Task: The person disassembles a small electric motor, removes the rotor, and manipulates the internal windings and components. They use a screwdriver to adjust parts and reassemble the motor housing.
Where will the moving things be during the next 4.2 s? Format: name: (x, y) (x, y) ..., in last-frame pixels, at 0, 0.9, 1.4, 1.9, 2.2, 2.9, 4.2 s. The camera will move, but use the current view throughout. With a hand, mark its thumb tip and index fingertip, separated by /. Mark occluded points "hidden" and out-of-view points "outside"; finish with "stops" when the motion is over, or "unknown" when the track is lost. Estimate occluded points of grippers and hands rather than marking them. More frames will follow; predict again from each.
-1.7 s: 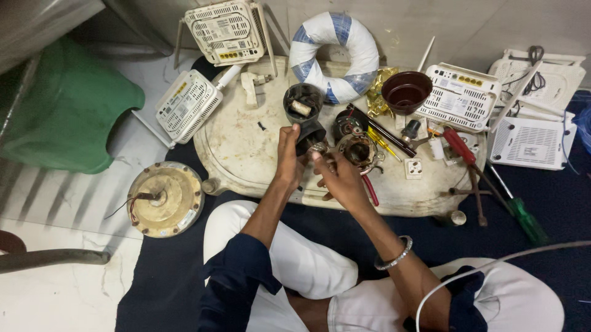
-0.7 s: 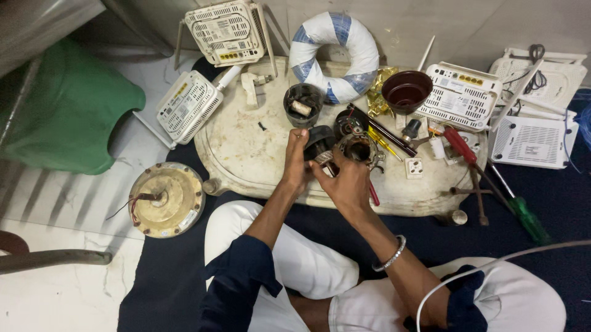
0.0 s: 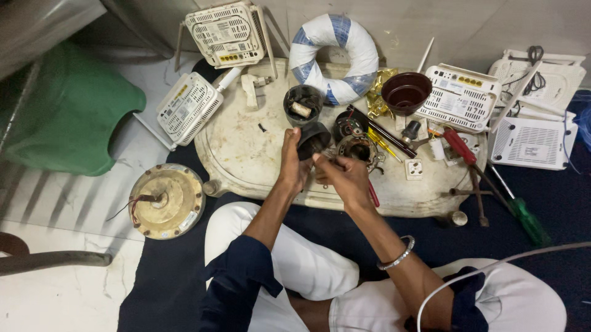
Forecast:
black round motor end cover: (313, 140) (300, 133) (300, 130) (299, 130) (300, 131) (300, 134) (327, 150)
metal motor rotor with shaft: (331, 163) (343, 154) (346, 157) (332, 175) (330, 177) hidden hidden
left hand: (295, 127)/(300, 136) (271, 125)/(312, 118) (273, 126)/(313, 120) (271, 127)/(308, 120) (273, 126)/(310, 119) (274, 126)/(313, 122) (308, 133)/(336, 140)
right hand: (317, 156)/(316, 163) (329, 156)/(349, 146) (330, 155)/(349, 148) (322, 180)/(338, 169) (321, 182)/(334, 174) (331, 163)/(337, 156) (327, 160)/(335, 143)

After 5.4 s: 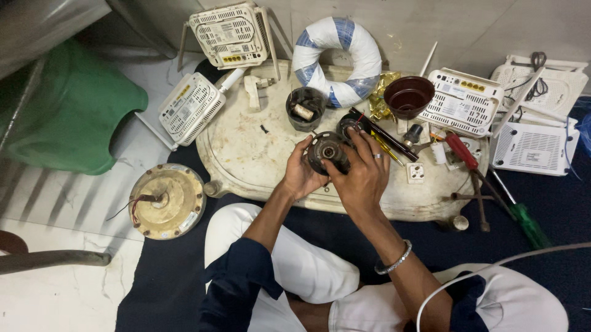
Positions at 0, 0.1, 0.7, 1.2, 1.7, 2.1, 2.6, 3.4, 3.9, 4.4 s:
right hand: (326, 164)/(342, 146) (326, 164)/(341, 146) (325, 165)/(344, 144) (324, 164)/(341, 143) (324, 163)/(340, 143) (324, 165)/(342, 141) (324, 167)/(340, 143) (320, 168)/(330, 144) (323, 169)/(330, 148) (322, 170)/(335, 149)

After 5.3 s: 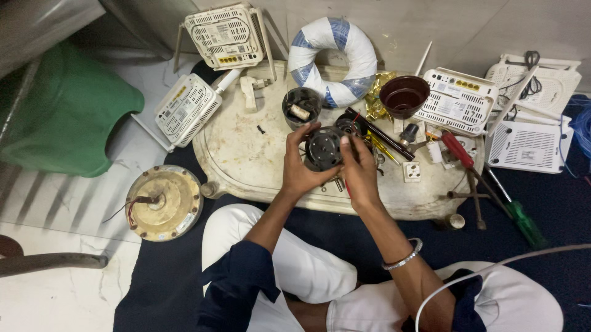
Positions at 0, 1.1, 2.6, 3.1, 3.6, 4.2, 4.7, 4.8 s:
black round motor end cover: (325, 148) (326, 145) (290, 134) (305, 152) (299, 155) (298, 153) (289, 157) (289, 157)
left hand: (341, 167)/(308, 122) (322, 149)/(317, 124) (276, 130)/(270, 125) (295, 138)/(294, 140) (309, 146)/(295, 138) (316, 162)/(306, 140) (323, 165)/(327, 157) (325, 164)/(328, 154)
right hand: (345, 141)/(339, 136) (345, 139)/(338, 131) (337, 157)/(336, 146) (347, 149)/(346, 142) (334, 191)/(336, 171) (332, 187)/(332, 170) (353, 169)/(367, 151) (353, 172)/(366, 144)

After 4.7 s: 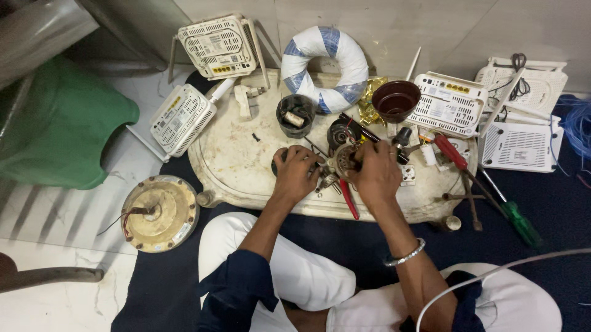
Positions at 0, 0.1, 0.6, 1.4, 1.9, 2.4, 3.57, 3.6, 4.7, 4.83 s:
flanged motor stator with copper windings: (352, 160) (351, 160) (346, 161) (321, 159) (328, 157) (325, 156) (325, 157) (325, 158) (329, 149) (328, 150)
left hand: (319, 172)/(322, 164) (320, 171)/(323, 161) (326, 170)/(326, 157) (338, 193)/(310, 131) (343, 188)/(313, 134) (339, 181)/(309, 138) (338, 181)/(316, 144) (338, 181)/(315, 144) (319, 156)/(302, 126) (317, 155)/(302, 128)
right hand: (348, 176)/(361, 157) (348, 178)/(360, 151) (340, 176)/(350, 145) (339, 152)/(336, 139) (353, 148)/(334, 151) (355, 136)/(330, 142) (341, 144)/(335, 141) (341, 144)/(336, 140) (332, 157)/(346, 133) (333, 157)/(348, 129)

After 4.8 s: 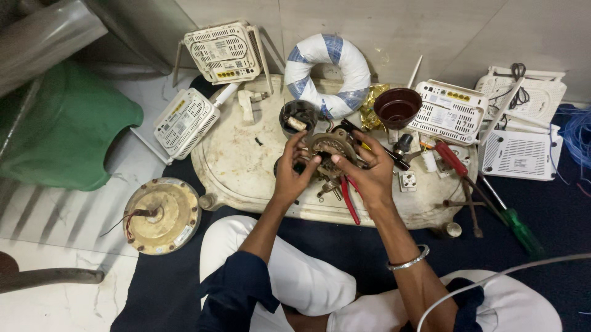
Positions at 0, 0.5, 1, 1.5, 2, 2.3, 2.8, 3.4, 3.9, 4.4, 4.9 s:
flanged motor stator with copper windings: (331, 153) (330, 155) (329, 156) (330, 158) (316, 163) (312, 165) (315, 167) (318, 165) stops
left hand: (319, 159)/(304, 132) (318, 160)/(305, 135) (311, 158)/(298, 129) (310, 158)/(300, 128) (290, 145)/(316, 135) (290, 145)/(309, 123) (302, 156)/(320, 134) (303, 150)/(321, 134) (299, 147)/(314, 133) (300, 147)/(316, 134) (309, 153)/(313, 126)
right hand: (336, 161)/(351, 134) (334, 167)/(347, 136) (325, 175)/(335, 141) (322, 177)/(335, 143) (317, 183)/(332, 157) (314, 190)/(326, 159) (310, 189)/(325, 167) (313, 183)/(321, 176) (321, 177)/(326, 168) (323, 170)/(326, 161) (327, 166)/(325, 160)

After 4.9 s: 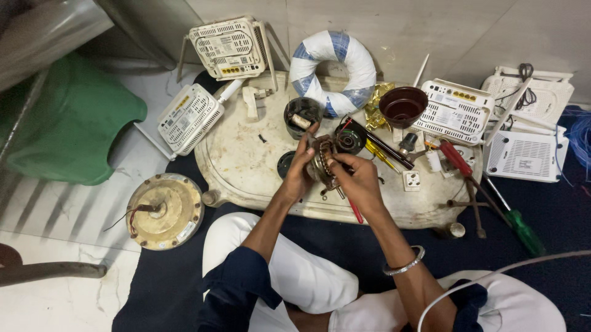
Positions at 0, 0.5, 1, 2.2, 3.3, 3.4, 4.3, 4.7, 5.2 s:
flanged motor stator with copper windings: (323, 161) (323, 161) (325, 162) (321, 168) (316, 172) (316, 172) (318, 174) (316, 171) (321, 166)
left hand: (312, 150)/(317, 123) (310, 148)/(317, 131) (314, 149)/(316, 131) (308, 154)/(325, 135) (301, 149)/(326, 152) (300, 149)/(325, 151) (306, 151)/(326, 154) (298, 150)/(322, 151) (303, 150)/(319, 136)
right hand: (330, 163)/(328, 158) (330, 164)/(327, 161) (332, 163)/(327, 158) (334, 158)/(334, 145) (340, 152)/(336, 143) (340, 153)/(340, 140) (329, 164)/(331, 151) (324, 172)/(338, 146) (332, 169)/(339, 145)

